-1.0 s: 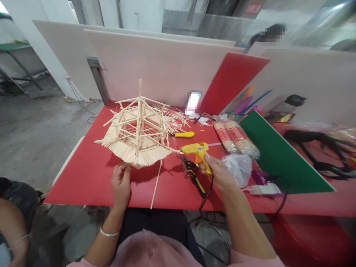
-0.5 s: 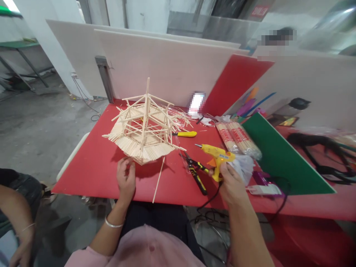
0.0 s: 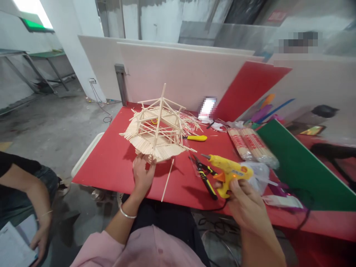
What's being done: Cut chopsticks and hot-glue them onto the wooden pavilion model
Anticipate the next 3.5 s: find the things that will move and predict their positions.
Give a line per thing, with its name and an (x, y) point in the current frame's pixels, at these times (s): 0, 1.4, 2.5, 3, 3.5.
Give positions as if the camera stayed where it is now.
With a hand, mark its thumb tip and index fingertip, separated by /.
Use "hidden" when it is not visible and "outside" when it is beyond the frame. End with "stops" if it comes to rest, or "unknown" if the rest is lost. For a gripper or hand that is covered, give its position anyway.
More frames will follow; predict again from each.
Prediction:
yellow hot glue gun: (230, 170) (165, 178) (168, 176) (170, 178) (188, 182)
left hand: (153, 160)/(151, 155) (146, 161)/(148, 159) (146, 161)/(147, 160) (145, 162)/(147, 159) (137, 155)/(137, 152)
right hand: (230, 179)/(225, 177) (172, 189)/(170, 176) (175, 186)/(174, 174) (175, 187)/(175, 176) (188, 193)/(186, 188)

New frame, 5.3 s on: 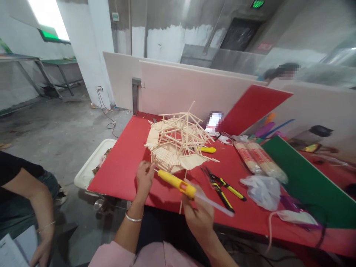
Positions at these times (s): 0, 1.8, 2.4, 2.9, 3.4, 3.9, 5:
wooden chopstick pavilion model: (176, 143) (186, 153) (189, 168) (188, 169) (190, 173) (190, 174) (193, 177)
yellow hot glue gun: (178, 185) (342, 136) (227, 98) (235, 102) (230, 105) (236, 103) (244, 104)
left hand: (154, 164)/(153, 169) (165, 149)/(164, 153) (166, 156)/(162, 161) (165, 158)/(160, 163) (169, 161)/(162, 165) (168, 161)/(164, 167) (169, 162)/(165, 169)
right hand: (184, 193)/(181, 184) (334, 152)/(315, 150) (238, 106)/(228, 104) (249, 112)/(236, 110) (244, 114)/(234, 113) (250, 114)/(237, 110) (259, 115)/(245, 112)

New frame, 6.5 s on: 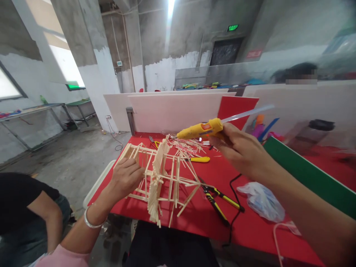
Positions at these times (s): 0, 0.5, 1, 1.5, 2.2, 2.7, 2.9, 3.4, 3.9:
wooden chopstick pavilion model: (159, 177) (166, 181) (164, 178) (166, 179) (168, 182) (167, 182) (166, 182) (165, 186) (164, 185)
yellow hot glue gun: (204, 130) (158, 141) (169, 132) (159, 124) (143, 137) (158, 125) (160, 122) (150, 126) (151, 123)
left hand: (144, 171)/(143, 175) (154, 170)/(149, 175) (154, 168)/(148, 175) (155, 169)/(149, 175) (157, 171)/(152, 177) (155, 177)/(151, 182) (154, 179)/(151, 182) (150, 186)/(152, 184) (146, 188)/(151, 185)
right hand: (207, 137)/(207, 136) (167, 142)/(167, 140) (174, 130)/(184, 135) (162, 123)/(172, 126) (151, 138)/(156, 139) (161, 124)/(165, 128) (163, 123)/(165, 125) (154, 126)/(157, 129) (157, 123)/(158, 126)

